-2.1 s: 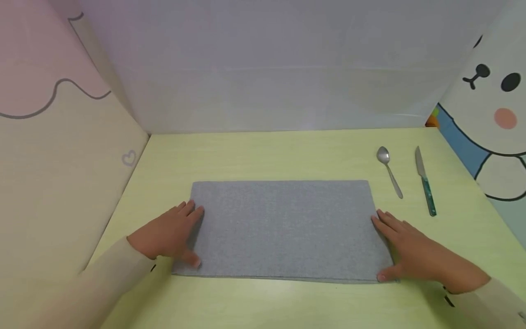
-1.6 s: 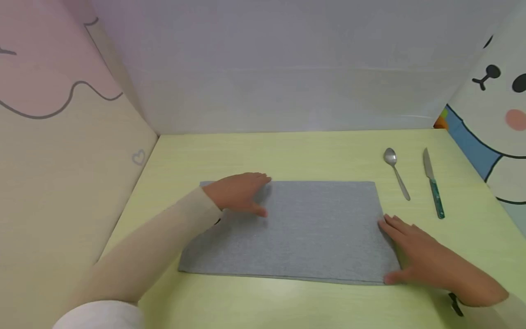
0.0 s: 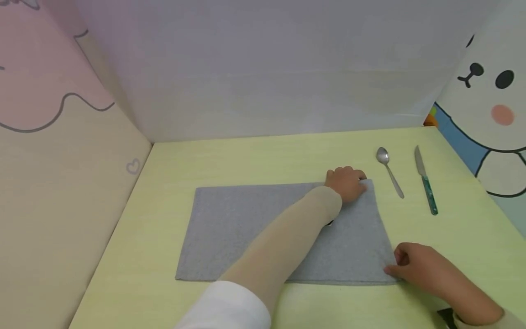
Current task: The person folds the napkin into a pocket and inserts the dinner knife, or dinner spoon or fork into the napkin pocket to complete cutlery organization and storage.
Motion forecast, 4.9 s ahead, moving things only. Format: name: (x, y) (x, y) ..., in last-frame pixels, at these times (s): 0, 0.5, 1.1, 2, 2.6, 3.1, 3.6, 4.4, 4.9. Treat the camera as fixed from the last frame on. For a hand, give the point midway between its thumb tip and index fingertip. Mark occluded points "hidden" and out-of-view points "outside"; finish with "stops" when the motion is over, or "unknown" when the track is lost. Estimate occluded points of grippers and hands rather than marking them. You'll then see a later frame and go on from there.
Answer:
gray cloth napkin: (288, 233) (287, 233) (287, 234) (271, 233) (255, 230) (248, 228) (241, 227) (237, 227) (234, 228)
left hand: (365, 183) (367, 182) (368, 179) (317, 172) (275, 173) (253, 173) (232, 177) (212, 181) (202, 183)
right hand: (389, 268) (392, 268) (396, 273) (338, 273) (290, 264) (249, 264) (219, 268) (197, 269) (189, 273)

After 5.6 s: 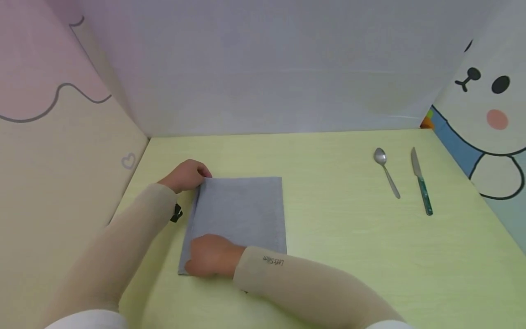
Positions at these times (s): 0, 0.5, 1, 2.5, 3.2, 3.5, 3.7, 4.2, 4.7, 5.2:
gray cloth napkin: (237, 223) (260, 218) (264, 215) (261, 217) stops
left hand: (203, 179) (224, 175) (225, 172) (221, 178) (222, 179) (226, 174) (254, 175) (296, 191) (296, 193) unknown
right hand: (197, 268) (228, 259) (223, 259) (209, 266) (213, 273) (231, 271) (261, 249) (294, 239) (294, 237) unknown

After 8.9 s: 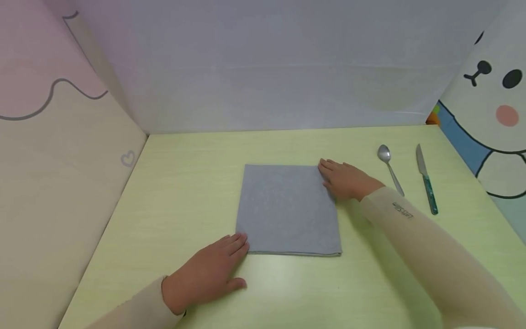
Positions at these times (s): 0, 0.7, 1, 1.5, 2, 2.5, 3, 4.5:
left hand: (245, 263) (247, 264) (246, 269) (247, 266) (297, 252) (337, 250) (335, 246) (318, 225)
right hand: (320, 174) (317, 171) (317, 171) (325, 179) (341, 221) (341, 237) (345, 245) (338, 267)

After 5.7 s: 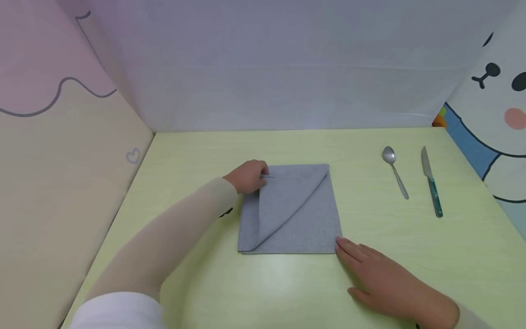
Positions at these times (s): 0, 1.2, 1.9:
left hand: (266, 178) (249, 167) (248, 165)

